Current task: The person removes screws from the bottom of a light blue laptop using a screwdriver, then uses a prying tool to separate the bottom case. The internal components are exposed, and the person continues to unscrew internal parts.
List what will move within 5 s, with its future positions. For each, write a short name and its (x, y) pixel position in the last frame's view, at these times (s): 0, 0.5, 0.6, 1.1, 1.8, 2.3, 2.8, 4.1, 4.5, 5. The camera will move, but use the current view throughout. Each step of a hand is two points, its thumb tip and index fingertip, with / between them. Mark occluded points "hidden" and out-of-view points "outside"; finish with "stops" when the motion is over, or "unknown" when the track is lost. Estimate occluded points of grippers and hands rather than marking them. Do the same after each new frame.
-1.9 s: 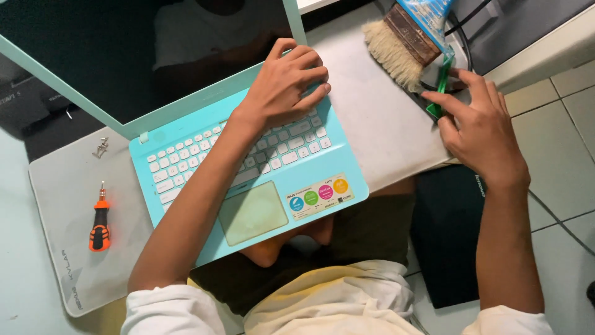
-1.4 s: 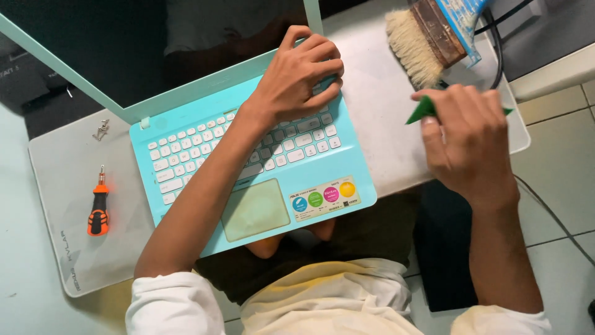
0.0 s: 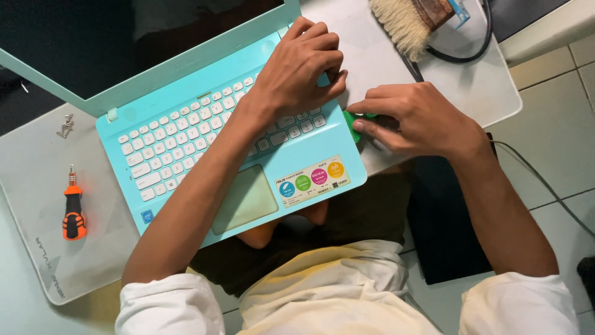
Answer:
green plastic pry tool: (366, 119) (364, 111) (361, 115) (381, 97) (357, 125) (356, 127) (356, 125) (354, 130) (389, 121) (388, 115)
left hand: (343, 72)/(328, 77) (346, 72)/(327, 79) (345, 71)/(325, 78) (343, 72)/(330, 78) (351, 74)/(338, 81) (351, 74)/(333, 82) (349, 73)/(334, 82) (352, 81)/(346, 82) (355, 79)/(335, 87) (367, 64)/(335, 88)
right hand: (362, 125)/(353, 112) (360, 114)/(355, 104) (361, 118)/(353, 107) (362, 106)/(363, 88) (356, 111)/(366, 110) (352, 115)/(366, 113) (352, 112)/(360, 111) (355, 117)/(359, 115) (357, 126)/(365, 126) (349, 116)/(360, 118)

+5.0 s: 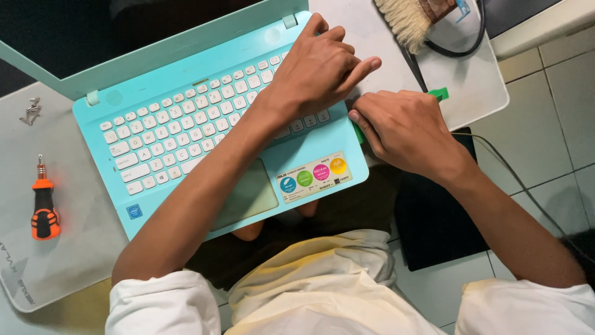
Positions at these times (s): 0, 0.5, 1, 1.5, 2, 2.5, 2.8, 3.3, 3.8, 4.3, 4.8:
green plastic pry tool: (398, 114) (396, 118) (392, 105) (391, 126) (401, 138) (368, 143) (369, 142) (374, 160) (376, 167) (377, 171) (374, 202)
left hand: (378, 60)/(341, 83) (375, 57)/(338, 84) (374, 56)/(340, 81) (367, 56)/(338, 81) (368, 57)/(340, 77) (373, 68)/(346, 79) (375, 90)/(352, 98) (366, 91)/(343, 99) (367, 91)/(343, 96) (363, 90)/(341, 95) (363, 87)/(347, 87)
right hand: (357, 114)/(367, 116) (357, 113)/(365, 119) (353, 97)/(363, 105) (362, 135)/(359, 130) (371, 137)/(371, 135) (366, 138)/(370, 131) (367, 134)/(372, 133) (371, 147)/(373, 147) (381, 166)/(379, 173) (377, 167)/(371, 176) (370, 168)/(365, 177)

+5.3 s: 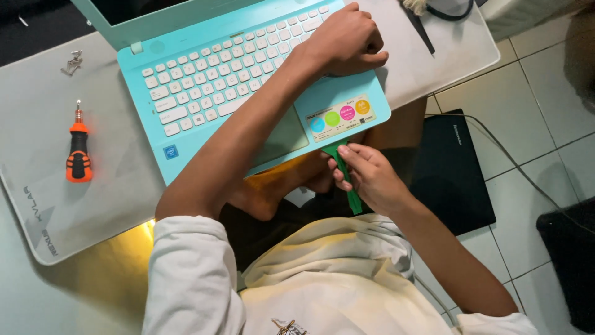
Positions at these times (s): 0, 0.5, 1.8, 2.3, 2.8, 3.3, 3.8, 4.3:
green plastic pry tool: (345, 175) (335, 176) (209, 224) (245, 226) (384, 26) outside outside outside
light blue keyboard top case: (251, 84) (251, 84) (251, 84) (255, 83) (270, 76) (288, 79) (285, 75) (276, 79)
left hand: (383, 50)/(362, 55) (384, 46)/(364, 56) (145, 177)/(135, 150) (148, 155)/(113, 121) (130, 115)/(114, 93) (133, 106)/(118, 90) (145, 116)/(110, 91) (170, 172)/(128, 135)
right hand: (345, 149)/(332, 154) (330, 148)/(315, 163) (198, 196)/(181, 205) (248, 230)/(236, 236) (361, 27)/(376, 18) (372, 3)/outside outside/(380, 1) (368, 1)/outside

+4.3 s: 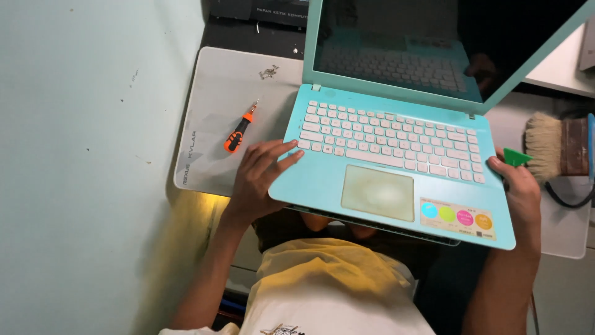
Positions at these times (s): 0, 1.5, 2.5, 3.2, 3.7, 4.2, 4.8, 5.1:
green plastic pry tool: (516, 159) (468, 232) stops
light blue keyboard top case: (390, 163) (379, 159) (377, 159) (376, 161) (379, 161) (382, 162) (384, 163) (384, 168)
left hand: (302, 187)/(302, 153) (299, 167)/(294, 146) (298, 167)/(286, 148) (301, 172)/(287, 149) (300, 170)/(289, 149) (302, 168)/(290, 149) (302, 175)/(291, 151) (297, 175)/(291, 155)
right hand: (497, 164)/(493, 149) (421, 200)/(432, 186) (365, 183)/(373, 163) (354, 180)/(360, 153) (338, 192)/(346, 165) (286, 201)/(292, 189) (288, 179)/(302, 188) (294, 172)/(311, 166)

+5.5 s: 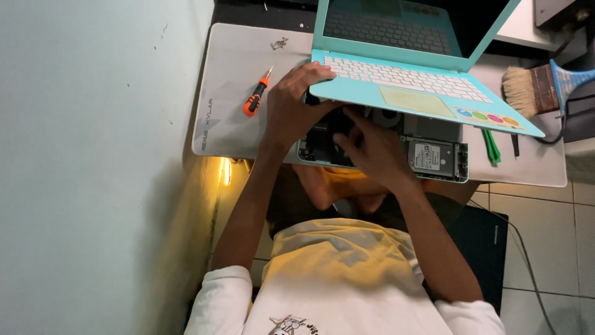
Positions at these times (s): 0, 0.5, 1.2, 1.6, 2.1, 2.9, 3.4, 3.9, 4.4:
light blue keyboard top case: (414, 91) (429, 88) (261, 20) (203, 35) (201, 33) (202, 17) (213, 12) outside outside
left hand: (341, 102)/(333, 76) (361, 92)/(358, 75) (165, 115)/(139, 130) (137, 106)/(127, 111) (156, 129)/(110, 130) (141, 128)/(99, 132) (137, 124)/(111, 125) (325, 117)/(321, 109) (387, 55)/(388, 52)
right hand: (344, 139)/(349, 116) (506, 105)/(521, 91) (449, 68)/outside (418, 102)/(421, 44) (415, 119)/(406, 70) (445, 126)/(434, 79) (442, 121)/(431, 88) (434, 104)/(423, 87) (456, 92)/(453, 79)

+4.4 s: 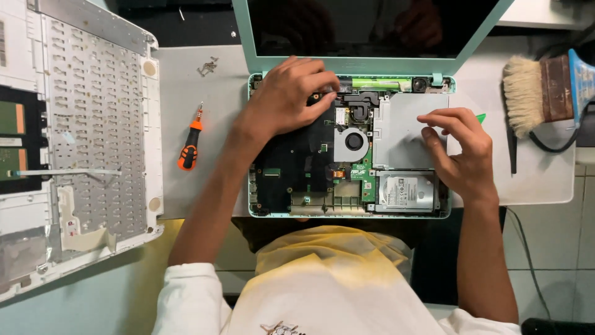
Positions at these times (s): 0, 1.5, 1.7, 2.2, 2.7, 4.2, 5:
orange and black screwdriver: (192, 141) (415, 41) (438, 41) (449, 41) (409, 60) (399, 94) (374, 96)
left hand: (330, 91)/(331, 87) (351, 65)/(341, 64) (342, 63)/(329, 74) (340, 82)/(324, 87) (326, 98)/(328, 100) (335, 102)/(327, 105) (338, 97)/(331, 100)
right hand: (426, 134)/(422, 119) (453, 72)/(429, 45) (480, 48)/(459, 32) (470, 37)/(468, 33) (418, 43)/(419, 38) (389, 84)/(392, 76) (359, 103)/(383, 95)

